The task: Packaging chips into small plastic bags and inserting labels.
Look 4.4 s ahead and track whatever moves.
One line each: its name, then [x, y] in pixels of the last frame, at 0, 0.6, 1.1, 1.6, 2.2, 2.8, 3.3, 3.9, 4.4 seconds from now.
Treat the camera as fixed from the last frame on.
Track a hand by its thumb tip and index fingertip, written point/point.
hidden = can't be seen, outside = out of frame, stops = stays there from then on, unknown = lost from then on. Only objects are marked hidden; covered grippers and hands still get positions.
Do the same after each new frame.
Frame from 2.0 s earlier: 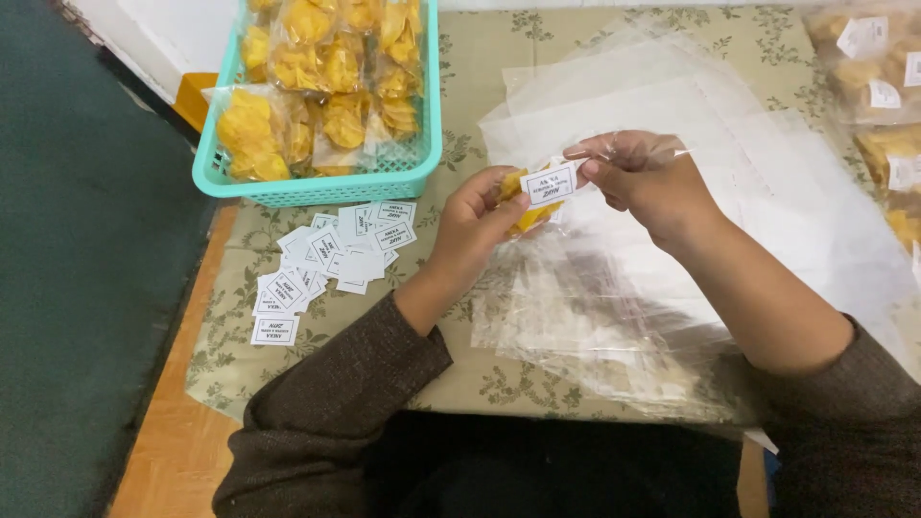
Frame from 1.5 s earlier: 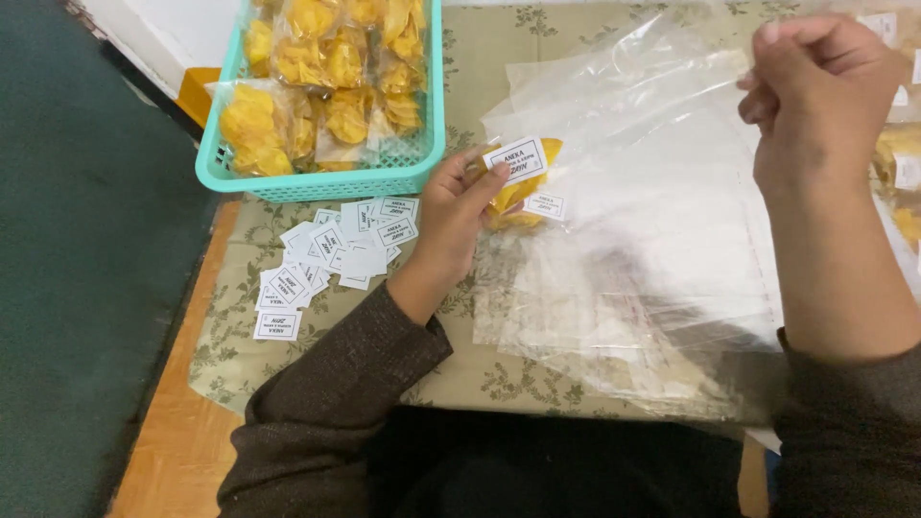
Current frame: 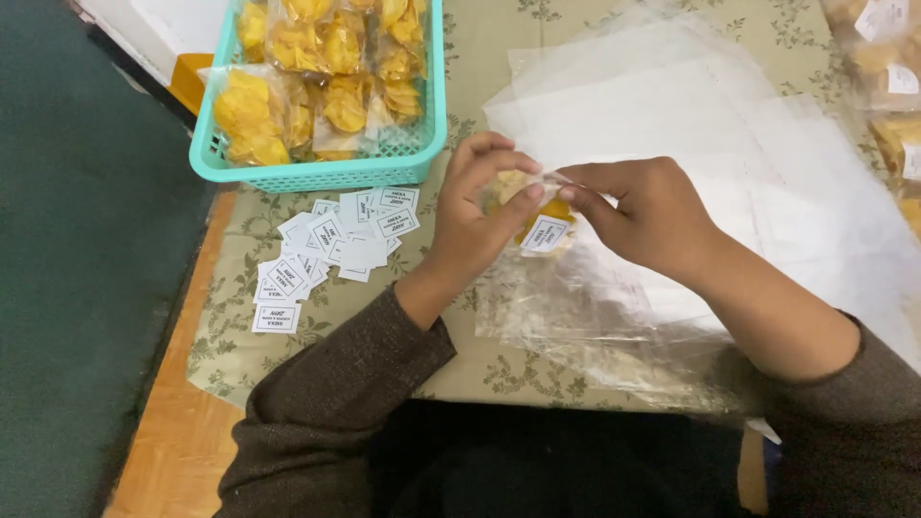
small bag of yellow chips: [530, 199] [561, 180] [558, 186] [877, 56] [860, 102] [919, 84] [807, 191] [663, 253] [580, 289]
white printed paper label: [544, 181] [557, 167] [560, 168] [895, 38] [867, 87] outside hidden hidden [578, 269]
large clear plastic bag: [619, 266] [619, 266] [619, 266] [619, 266] [637, 260] [675, 259] [700, 263] [657, 261] [655, 264]
left hand: [540, 189]/[535, 163] [537, 179]/[535, 154] [536, 176]/[529, 150] [651, 176]/[653, 170] [761, 220]/[763, 228] [814, 157]/[817, 155] [821, 125]/[825, 123] [817, 232]/[871, 182] [564, 287]/[563, 195]
right hand: [564, 191]/[548, 176] [613, 141]/[603, 130] [608, 152]/[592, 133] outside [919, 133]/[909, 113] outside [808, 164]/[785, 162] [695, 249]/[676, 235] [640, 263]/[620, 260]

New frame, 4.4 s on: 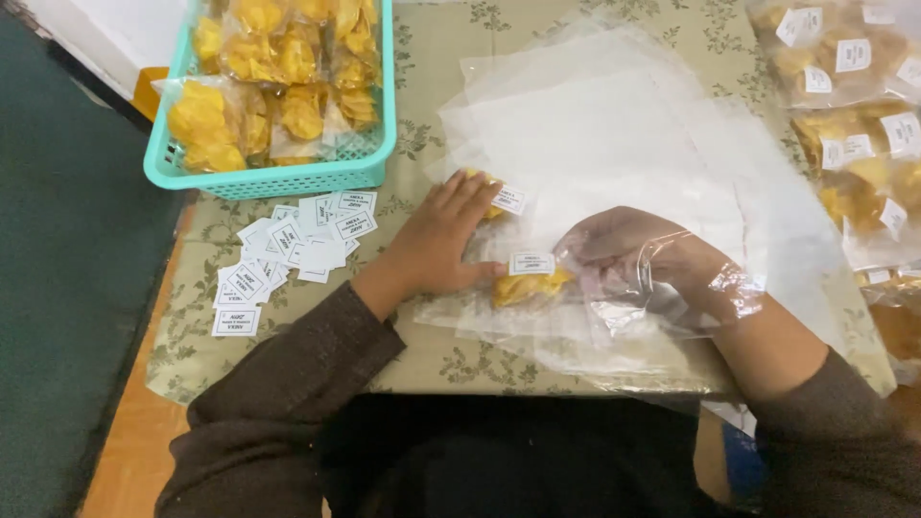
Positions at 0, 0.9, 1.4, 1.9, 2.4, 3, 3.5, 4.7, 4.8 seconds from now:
small bag of yellow chips: [530, 281] [496, 245] stops
white printed paper label: [531, 263] [494, 233] [489, 224] stops
small bag of yellow chips: [355, 105] [355, 105] [355, 105] [355, 105] [349, 95] [317, 73] [438, 181] [460, 216] [461, 218]
large clear plastic bag: [590, 252] [582, 254] [591, 239] [558, 252] stops
left hand: [505, 277]/[502, 190] [516, 266]/[506, 196] [518, 257]/[503, 190] [478, 211]/[454, 154] [453, 202]/[439, 200] [451, 203]/[449, 177] [407, 191]/[451, 170] [456, 239]/[478, 213] [456, 241]/[480, 213]
right hand: [582, 253]/[566, 252] [547, 271]/[516, 260] [673, 202]/[622, 193] unknown

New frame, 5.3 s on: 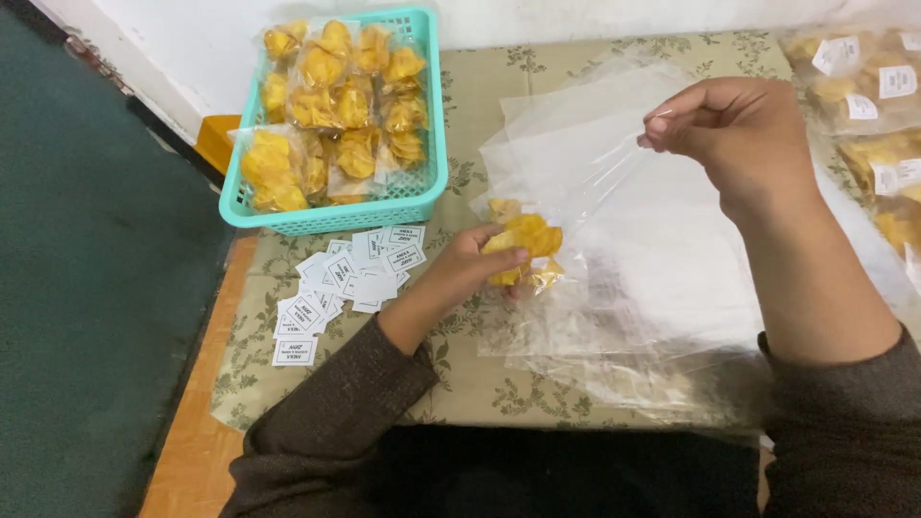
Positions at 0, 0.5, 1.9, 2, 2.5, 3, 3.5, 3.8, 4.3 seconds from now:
small bag of yellow chips: [524, 245] [533, 269] [532, 290] [528, 268] [519, 249] [515, 245] [507, 240] [509, 238] [517, 241]
white printed paper label: hidden hidden [668, 98] [717, 94] [620, 162] [561, 208] [543, 196] stops
left hand: [530, 253]/[507, 224] [533, 303]/[550, 257] [518, 288]/[539, 269] [516, 269]/[532, 250] [514, 248]/[517, 223] [514, 236]/[514, 220] [502, 218]/[509, 214] [495, 211]/[506, 209] [521, 241]/[514, 212]
right hand: [647, 131]/[655, 119] [693, 85]/[686, 73] [667, 98]/[686, 94] [720, 83]/[744, 67] [664, 135]/[631, 148] [586, 195]/[575, 197] [553, 198]/[555, 192] [554, 187]/[547, 186] [543, 205]/[543, 188]

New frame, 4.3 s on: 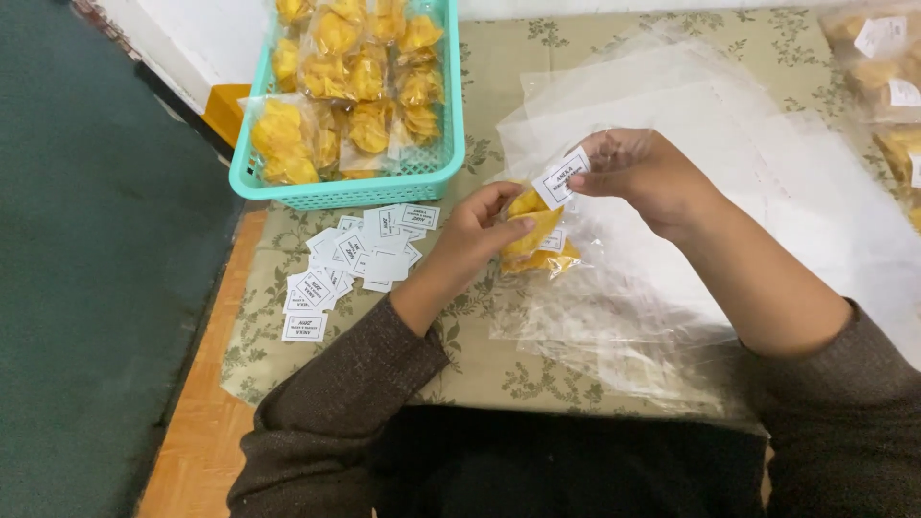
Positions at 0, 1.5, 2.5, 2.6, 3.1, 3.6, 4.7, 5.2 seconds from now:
small bag of yellow chips: [532, 223] [525, 225] [531, 231] [531, 228] [525, 223] [538, 243] [541, 212] [767, 118]
white printed paper label: [563, 177] [549, 193] [543, 220] [537, 220] [526, 208] [529, 247] [555, 209] [794, 113]
left hand: [538, 223]/[531, 193] [520, 199]/[526, 189] [525, 206]/[535, 193] [527, 208]/[536, 194] [504, 195]/[521, 188] [507, 189]/[511, 194] [539, 244]/[529, 193] [557, 208]/[563, 195]
right hand: [563, 186]/[563, 168] [564, 190]/[562, 174] [558, 198]/[561, 185] [578, 176]/[583, 165] [605, 148]/[594, 127] [555, 176]/[556, 189] [564, 195]/[552, 179] [816, 114]/[813, 92]

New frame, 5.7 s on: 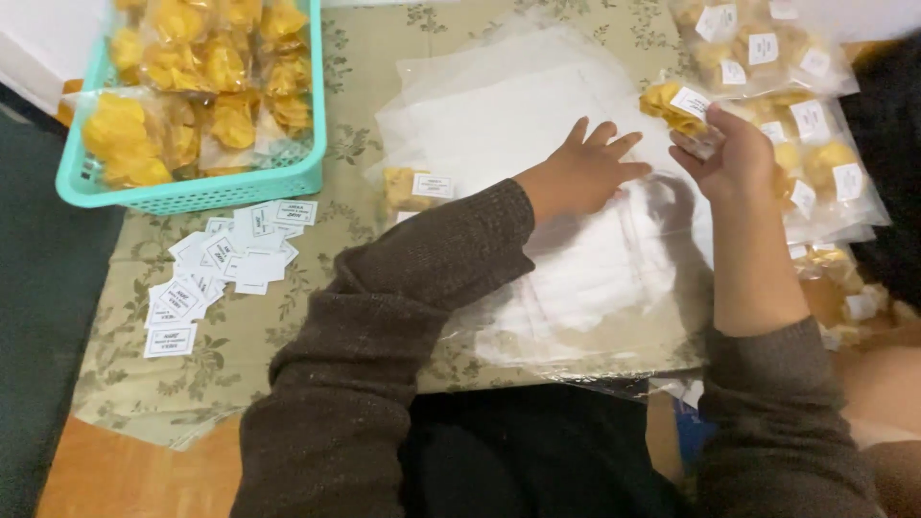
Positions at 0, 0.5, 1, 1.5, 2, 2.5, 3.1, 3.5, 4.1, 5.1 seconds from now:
small bag of yellow chips: [679, 112] [657, 174] [666, 171] [597, 198] [529, 245] [500, 296] [487, 275] [476, 283] [459, 282] [461, 291]
white printed paper label: [692, 102] [671, 158] [680, 159] [605, 187] [536, 236] [500, 283] [491, 265] [483, 283] [455, 277] [455, 282]
large clear plastic bag: [515, 245] [525, 237] [527, 236] [529, 237] [541, 249] [534, 257] [526, 242] stops
left hand: [611, 189]/[643, 171] [630, 135]/[632, 138] [643, 132]/[644, 135] [647, 141]/[649, 145] [577, 180]/[594, 136] [455, 278]/[463, 222] [464, 312]/[465, 219] [470, 311]/[469, 222] [476, 315]/[472, 226] [474, 299]/[475, 225]
right hand: [708, 112]/[709, 111] [676, 151]/[667, 150] [686, 149]/[695, 143] [634, 197]/[605, 182] [558, 227]/[541, 223] [518, 265]/[502, 267] [513, 259]/[502, 250] [521, 261]/[506, 265] [505, 277]/[494, 251] [498, 287]/[481, 251]

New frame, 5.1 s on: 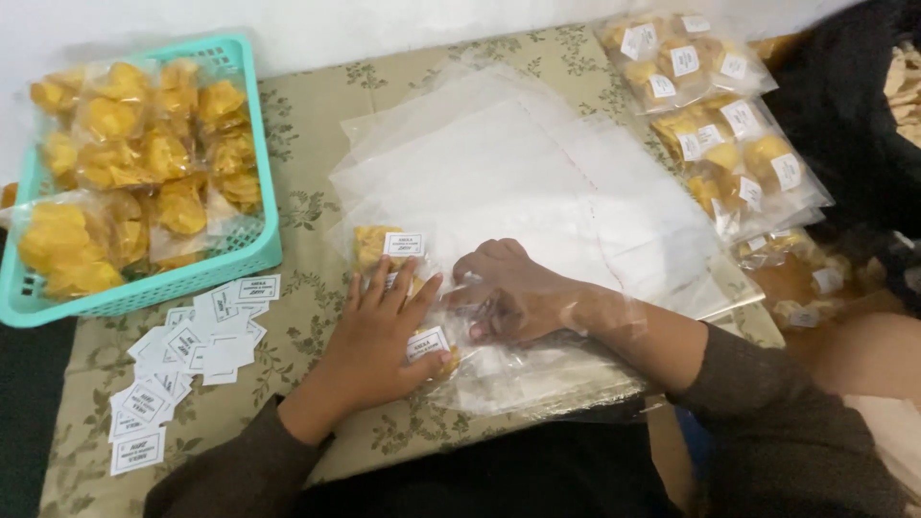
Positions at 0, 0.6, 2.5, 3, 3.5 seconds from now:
small bag of yellow chips: [436, 351] [428, 351] [396, 356] stops
white printed paper label: [427, 344] [422, 345] [401, 352] stops
small bag of yellow chips: [65, 248] [65, 248] hidden [49, 214] [62, 200]
large clear plastic bag: [497, 295] [496, 294] [458, 302] stops
left hand: [451, 356]/[440, 279] [452, 357]/[438, 281] [73, 210]/[57, 228] [92, 222]/[3, 209] [31, 197]/[42, 133]
right hand: [473, 338]/[452, 302] [471, 352]/[442, 327] unknown

